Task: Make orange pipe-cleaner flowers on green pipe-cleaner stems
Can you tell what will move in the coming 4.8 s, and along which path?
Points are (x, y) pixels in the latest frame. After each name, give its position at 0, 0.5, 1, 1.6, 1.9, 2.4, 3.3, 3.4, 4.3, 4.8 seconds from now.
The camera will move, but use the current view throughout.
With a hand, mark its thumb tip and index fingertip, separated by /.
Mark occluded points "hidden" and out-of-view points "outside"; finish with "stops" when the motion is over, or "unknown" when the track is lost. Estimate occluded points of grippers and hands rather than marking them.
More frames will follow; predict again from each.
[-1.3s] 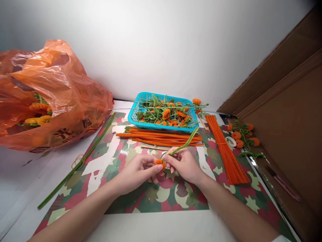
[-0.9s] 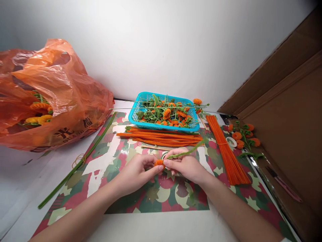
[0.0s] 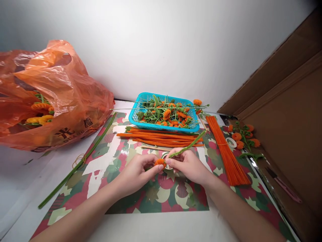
left hand: (164, 165)/(161, 173) (163, 165)/(161, 171) (162, 164)/(162, 168) (162, 164)/(164, 167) (162, 163)/(162, 167) (162, 164)/(164, 168) (163, 163)/(162, 170) stops

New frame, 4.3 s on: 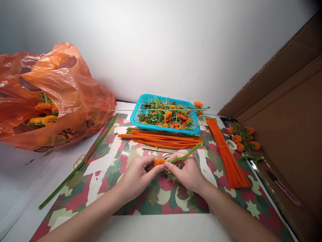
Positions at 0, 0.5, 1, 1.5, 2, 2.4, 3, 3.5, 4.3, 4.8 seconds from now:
orange pipe-cleaner flower with green stem: (174, 161) (173, 159) (173, 158) (173, 157) (173, 158) (172, 157) (172, 156) (173, 154) (172, 150) (179, 155)
left hand: (164, 164)/(162, 173) (164, 164)/(162, 171) (164, 164)/(163, 170) (164, 164)/(164, 170) (164, 165)/(164, 171) (164, 166)/(165, 171) (164, 165)/(165, 170) (163, 163)/(166, 165) (159, 157)/(161, 154) (161, 163)/(159, 166)
right hand: (165, 162)/(164, 165) (165, 162)/(164, 164) (166, 161)/(165, 162) (167, 161)/(165, 164) (166, 161)/(165, 165) (167, 161)/(166, 164) (166, 161)/(167, 165) (169, 153)/(172, 156) (171, 153)/(170, 152) (167, 160)/(164, 159)

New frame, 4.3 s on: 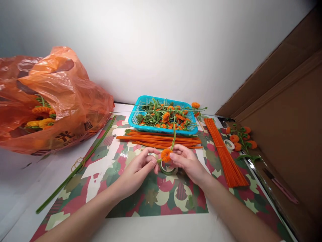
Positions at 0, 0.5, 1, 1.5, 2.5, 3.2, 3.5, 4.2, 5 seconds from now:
orange pipe-cleaner flower with green stem: (170, 151) (177, 155) (181, 153) (174, 147) (167, 153) (168, 154) (168, 155) (171, 154) (164, 159)
left hand: (157, 158)/(160, 155) (160, 163)/(157, 167) (158, 162)/(155, 167) (155, 157)/(154, 159) (159, 166)/(161, 170) (157, 164)/(160, 164) (156, 165)/(158, 167) (160, 165)/(161, 159) (166, 171)/(165, 177)
right hand: (169, 154)/(168, 152) (165, 160)/(162, 160) (170, 156)/(168, 153) (174, 148)/(172, 150) (166, 155)/(164, 159) (163, 158)/(162, 157) (162, 162)/(161, 159) (165, 157)/(164, 159) (162, 163)/(164, 164)

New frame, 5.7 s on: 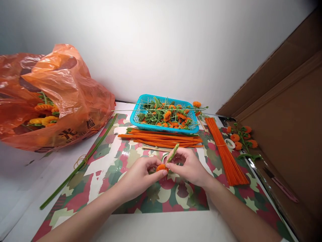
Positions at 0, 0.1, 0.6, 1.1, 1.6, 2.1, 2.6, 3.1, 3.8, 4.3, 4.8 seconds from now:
orange pipe-cleaner flower with green stem: (169, 161) (170, 161) (171, 163) (172, 159) (172, 160) (173, 156) (173, 153) (174, 153) (177, 152) (179, 149) (172, 150)
left hand: (167, 170)/(165, 175) (167, 170)/(164, 176) (167, 169)/(163, 177) (166, 168)/(162, 176) (167, 168)/(163, 177) (165, 163)/(158, 173) (162, 160)/(160, 167) (163, 163)/(160, 171) (160, 161)/(155, 169) (159, 160)/(155, 169) (163, 165)/(164, 154)
right hand: (165, 166)/(166, 164) (168, 167)/(168, 165) (167, 167)/(168, 166) (168, 162)/(171, 159) (166, 164)/(170, 162) (168, 160)/(174, 156) (171, 152)/(173, 149) (163, 164)/(163, 157) (167, 157)/(168, 153) (170, 154)/(171, 149) (169, 150)/(168, 155)

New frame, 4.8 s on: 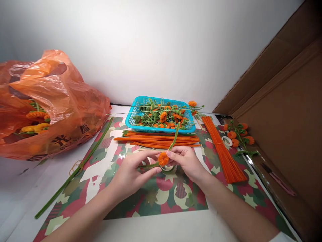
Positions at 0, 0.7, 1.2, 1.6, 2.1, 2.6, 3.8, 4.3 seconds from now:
left hand: (159, 166)/(161, 155) (160, 165)/(160, 166) (158, 163)/(159, 170) (160, 161)/(158, 169) (160, 161)/(157, 168) (162, 162)/(158, 165) (158, 158)/(155, 168) (164, 168)/(163, 173)
right hand: (165, 151)/(165, 157) (164, 152)/(162, 158) (163, 155)/(161, 159) (164, 153)/(164, 156) (162, 156)/(163, 158) (162, 159)/(162, 158) (167, 151)/(166, 154) (164, 158)/(166, 156)

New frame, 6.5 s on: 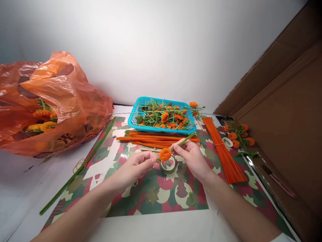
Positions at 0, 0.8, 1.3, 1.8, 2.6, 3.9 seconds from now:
orange pipe-cleaner flower with green stem: (173, 149) (167, 157) (167, 157) (166, 159) (176, 152) (176, 155)
left hand: (158, 158)/(153, 168) (163, 164)/(164, 170) (165, 166)/(163, 171) (165, 166)/(163, 174) (160, 160)/(153, 172) (162, 162)/(155, 175)
right hand: (173, 145)/(175, 147) (162, 160)/(161, 162) (164, 156)/(164, 159) (161, 161)/(165, 167) (164, 156)/(165, 154) (166, 162)/(165, 157)

